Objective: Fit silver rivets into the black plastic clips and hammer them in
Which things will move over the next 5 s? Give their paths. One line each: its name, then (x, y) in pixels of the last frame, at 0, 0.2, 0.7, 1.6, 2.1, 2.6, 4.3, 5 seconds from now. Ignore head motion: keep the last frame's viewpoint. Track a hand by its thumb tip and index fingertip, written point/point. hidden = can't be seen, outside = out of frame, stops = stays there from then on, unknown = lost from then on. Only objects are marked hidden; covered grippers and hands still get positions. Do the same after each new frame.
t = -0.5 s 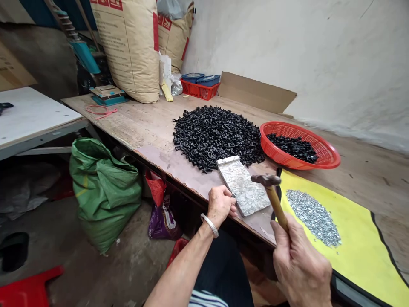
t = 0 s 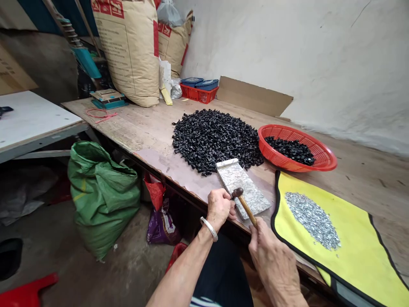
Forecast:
wooden-handled hammer: (252, 218) (263, 216) (261, 206) (265, 214) stops
black plastic clip: (232, 199) (233, 198) (232, 203) (235, 225) (242, 226) hidden hidden hidden
black plastic clip: hidden hidden hidden hidden hidden hidden (220, 175) (243, 207)
left hand: (236, 203)/(232, 200) (236, 203)/(233, 200) (232, 203)/(226, 204) (234, 225)/(229, 225) (237, 225)/(240, 238) (234, 227)/(235, 224) (223, 173)/(217, 176) (242, 197)/(241, 204)
right hand: (261, 225)/(260, 218) (260, 226)/(261, 219) (259, 205)/(257, 207) (240, 227)/(234, 223) (241, 230)/(239, 222) (268, 193)/(269, 196) (303, 212)/(304, 214) (254, 200)/(250, 201)

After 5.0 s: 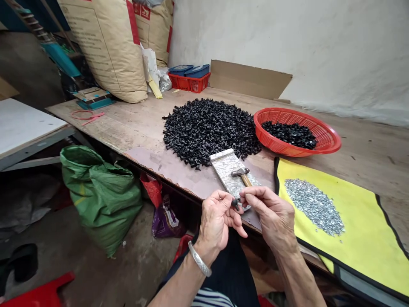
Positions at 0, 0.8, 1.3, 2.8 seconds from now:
wooden-handled hammer: (251, 186) (251, 186) (251, 186) (267, 217)
black plastic clip: (235, 203) (236, 203) (234, 205) (229, 197)
left hand: (233, 193)/(233, 200) (240, 206)/(235, 203) (236, 207)/(235, 208) (231, 193)/(228, 193)
right hand: (247, 194)/(243, 195) (239, 200)/(239, 200) (235, 205)/(237, 206) (253, 209)/(259, 209)

